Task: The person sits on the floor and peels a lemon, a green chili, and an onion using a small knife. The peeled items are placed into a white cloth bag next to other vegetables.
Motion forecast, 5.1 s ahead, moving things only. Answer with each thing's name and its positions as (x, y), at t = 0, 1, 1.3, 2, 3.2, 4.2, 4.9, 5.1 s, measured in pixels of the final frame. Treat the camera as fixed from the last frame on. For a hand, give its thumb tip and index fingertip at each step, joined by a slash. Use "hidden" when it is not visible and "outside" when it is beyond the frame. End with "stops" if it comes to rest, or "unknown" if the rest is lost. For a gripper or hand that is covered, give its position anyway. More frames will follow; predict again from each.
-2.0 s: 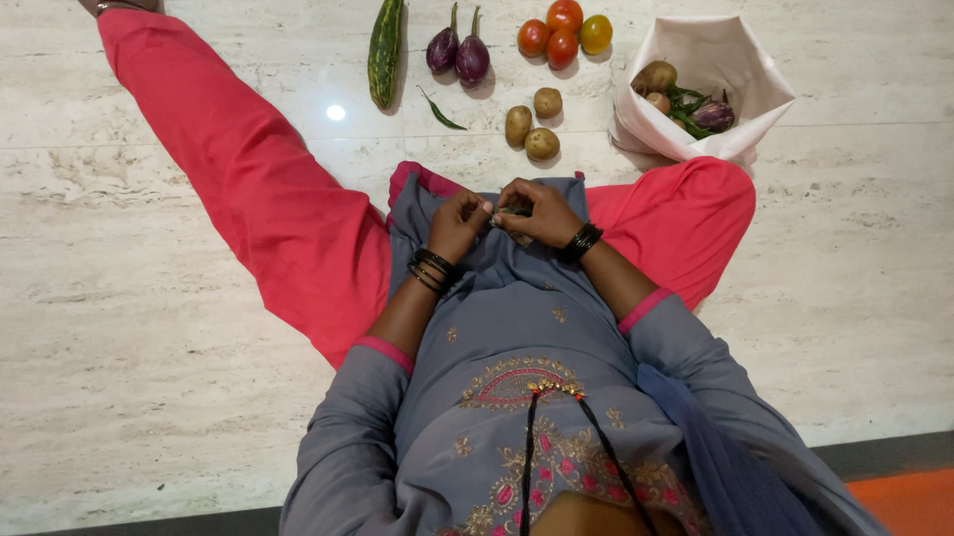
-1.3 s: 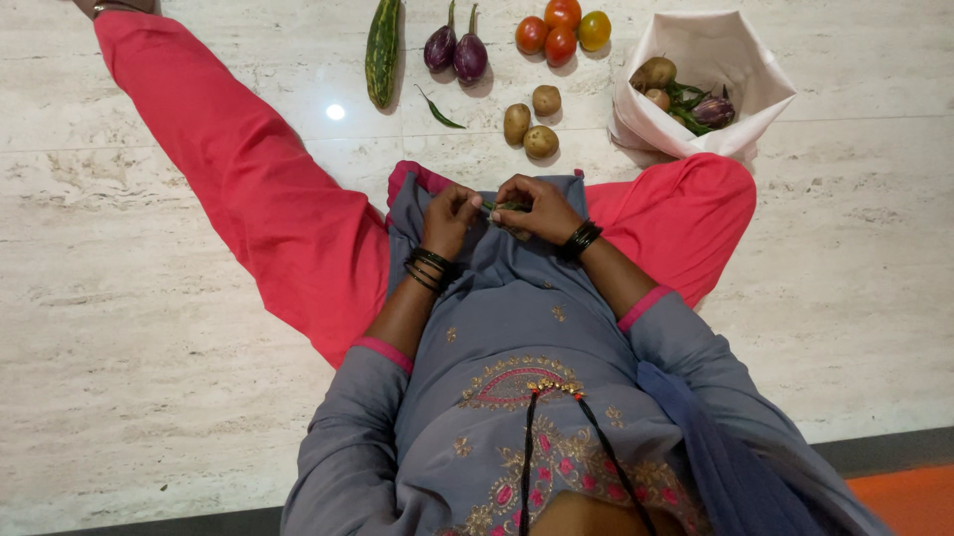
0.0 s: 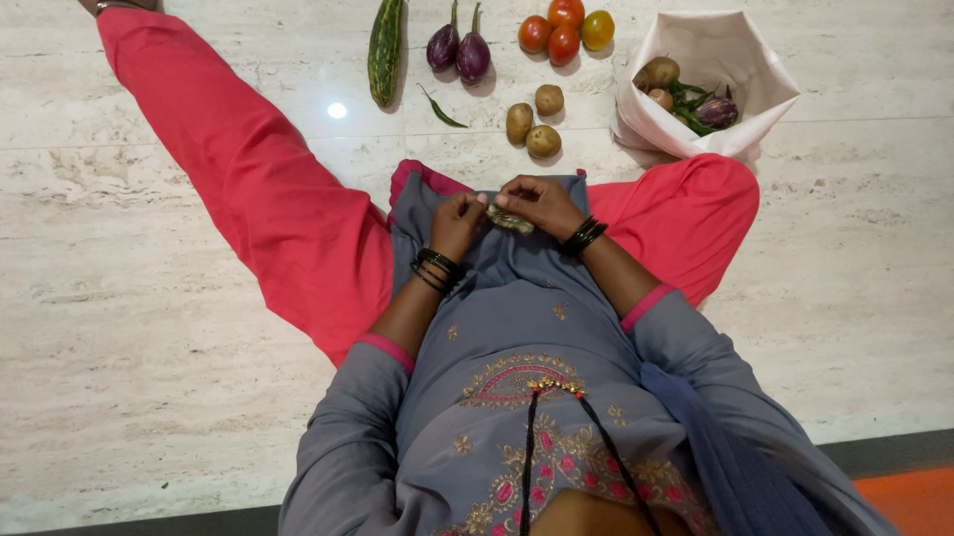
small checked cloth: (511, 219) (514, 202) (511, 207) (514, 203) stops
left hand: (484, 197)/(483, 211) (462, 186)/(467, 200) (480, 196)/(482, 209) (475, 194)/(474, 205) (472, 194)/(471, 194) (483, 202)/(481, 200) (479, 202)/(477, 200) (461, 192)/(458, 192)

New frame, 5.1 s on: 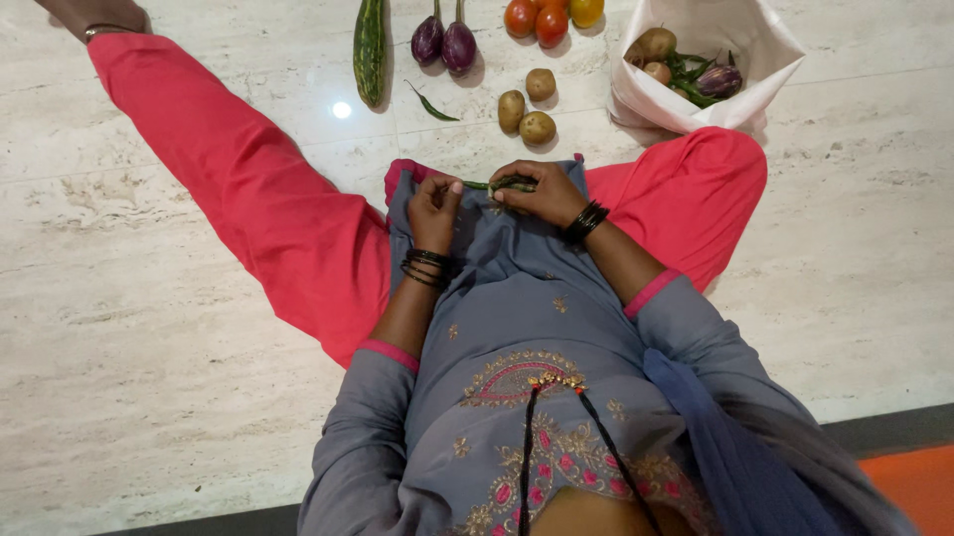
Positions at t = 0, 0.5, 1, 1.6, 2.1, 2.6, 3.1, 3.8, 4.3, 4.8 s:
small checked cloth: (514, 188) (513, 192) (516, 189) (524, 187) (528, 183) (520, 185) (506, 197) (502, 205) (502, 200) (505, 197)
left hand: (459, 185)/(457, 185) (481, 195)/(479, 194) (471, 190)/(474, 199) (480, 191)/(480, 194) (464, 183)/(463, 185) (461, 188)/(460, 189) (459, 184)/(462, 205) (465, 192)/(465, 199) (469, 196)/(468, 196) (462, 188)/(460, 187)

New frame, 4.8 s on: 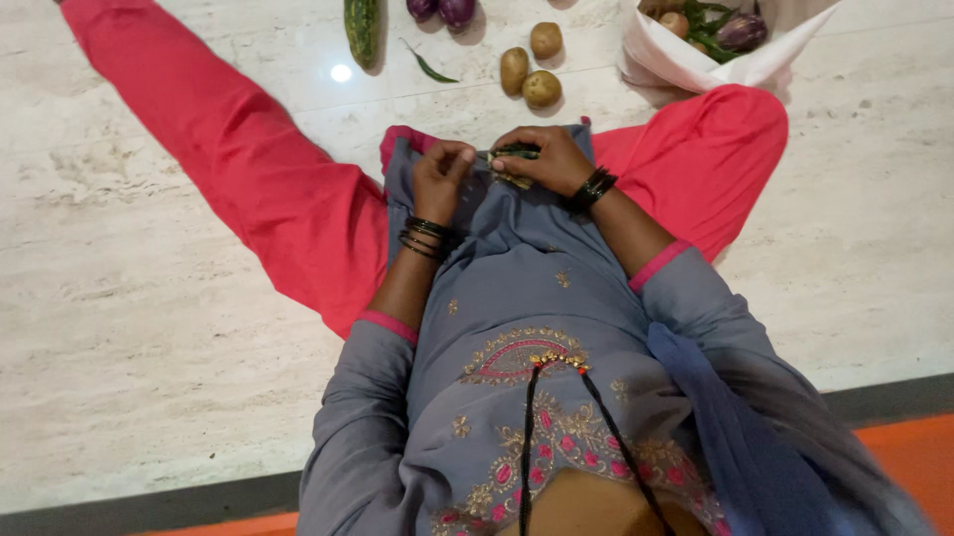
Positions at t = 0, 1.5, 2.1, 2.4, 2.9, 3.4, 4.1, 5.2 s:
green chili: (486, 153) (427, 97) stops
small checked cloth: (514, 164) (701, 20) (553, 162) (548, 145) (516, 155) (517, 162) (505, 157) (516, 155)
small brown and purple onion: (674, 25) (679, 28) (501, 181) (489, 166) (495, 173) (493, 178) (477, 164) (478, 156)
left hand: (470, 155)/(469, 153) (417, 93)/(402, 76) (487, 167)/(508, 174) (473, 159)/(494, 159) (487, 168)/(498, 156) (486, 173)/(487, 155) (477, 162)/(479, 143) (488, 174)/(470, 141)
right hand: (500, 165)/(498, 151) (676, 28)/(709, 8) (533, 154)/(530, 137) (561, 122)/(551, 99) (517, 160)/(502, 137) (501, 160)/(489, 153) (507, 147)/(492, 135) (515, 151)/(506, 139)

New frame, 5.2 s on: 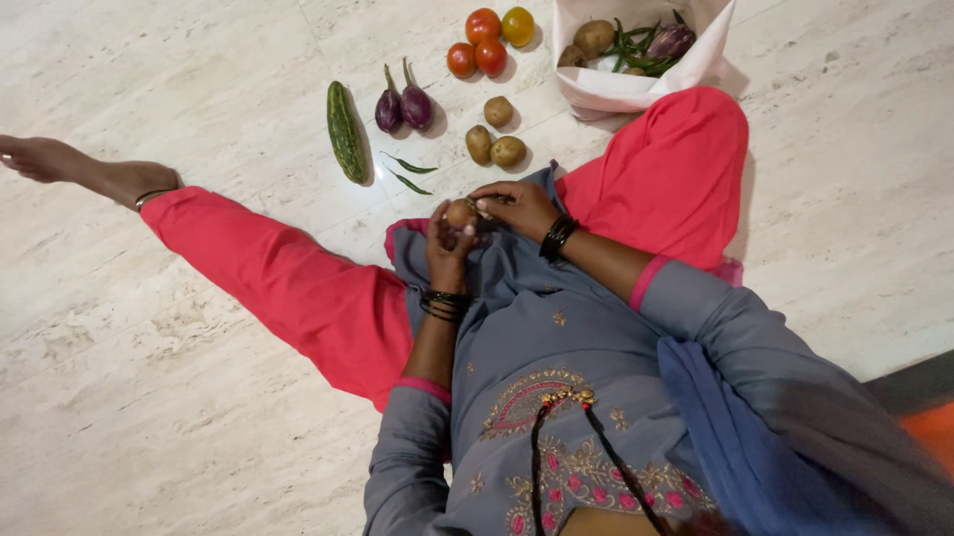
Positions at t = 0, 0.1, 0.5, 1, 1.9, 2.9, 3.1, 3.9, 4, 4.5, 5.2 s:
small checked cloth: (483, 207) (477, 209) (473, 215) (457, 227) (449, 227) (479, 211) (480, 218) (484, 210) (475, 211) (470, 211) (458, 227)
small brown and purple onion: (461, 214) (463, 218) (462, 226) (455, 236) (448, 239) (455, 215) (453, 216) (457, 215) (456, 218) (458, 225) (464, 235)
right hand: (479, 205)/(471, 196) (475, 208)/(469, 197) (468, 222)/(461, 209) (467, 234)/(455, 222) (463, 237)/(450, 224) (474, 203)/(464, 197) (476, 205)/(466, 198) (475, 205)/(466, 195) (471, 217)/(459, 204) (464, 218)/(454, 204) (476, 235)/(457, 226)

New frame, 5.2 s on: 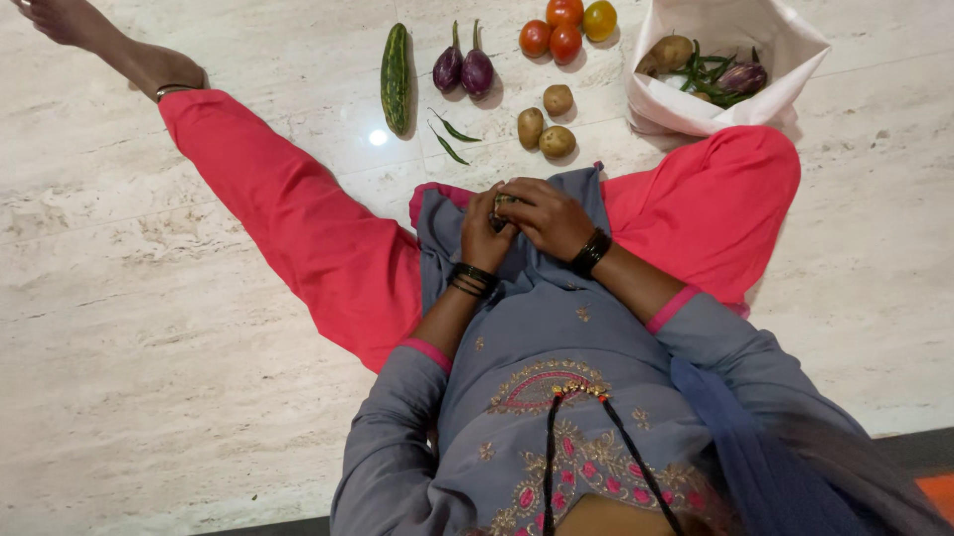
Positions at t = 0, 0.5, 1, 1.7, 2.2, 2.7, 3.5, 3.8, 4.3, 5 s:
small checked cloth: (502, 207) (533, 199) (498, 203) (498, 202) (525, 191) (522, 194) (533, 197) (500, 199) (529, 194) (492, 209)
small brown and purple onion: (499, 217) (506, 194) (499, 216) (497, 212) (506, 201) (507, 201) (504, 194) (500, 210) (497, 190) (497, 218)
right hand: (517, 220)/(502, 205) (531, 182)/(521, 179) (511, 212)/(500, 196) (512, 212)/(502, 195) (516, 192)/(507, 180) (518, 199)/(511, 182) (531, 180)/(519, 178) (515, 210)/(503, 195) (527, 186)/(518, 175) (509, 217)/(496, 201)

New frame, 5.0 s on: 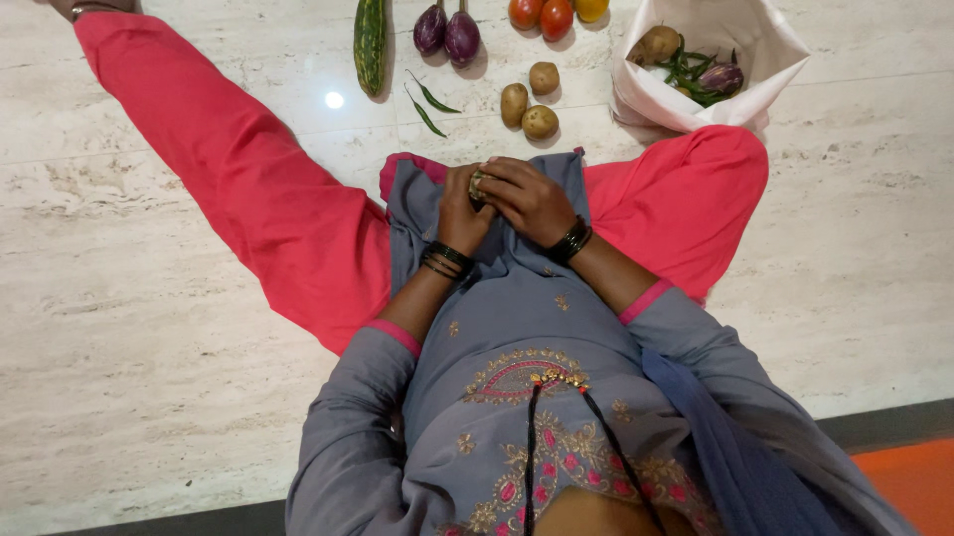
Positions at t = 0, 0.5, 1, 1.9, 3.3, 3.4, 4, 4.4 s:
small checked cloth: (477, 188) (510, 172) (480, 182) (506, 173) (493, 183) (490, 180) (495, 172) (485, 188)
small brown and purple onion: (477, 198) (485, 170) (476, 196) (485, 180) (463, 200) (464, 200) (479, 182) (467, 202)
left hand: (493, 199)/(480, 164) (486, 180)/(470, 155) (493, 198)/(476, 158) (501, 200)/(480, 159) (483, 203)/(469, 168) stops
right hand: (493, 198)/(482, 180) (515, 160)/(504, 155) (494, 199)/(479, 182) (508, 181)/(501, 161) (492, 207)/(485, 186) (492, 201)/(485, 182) (503, 176)/(496, 161) (494, 206)/(483, 190)

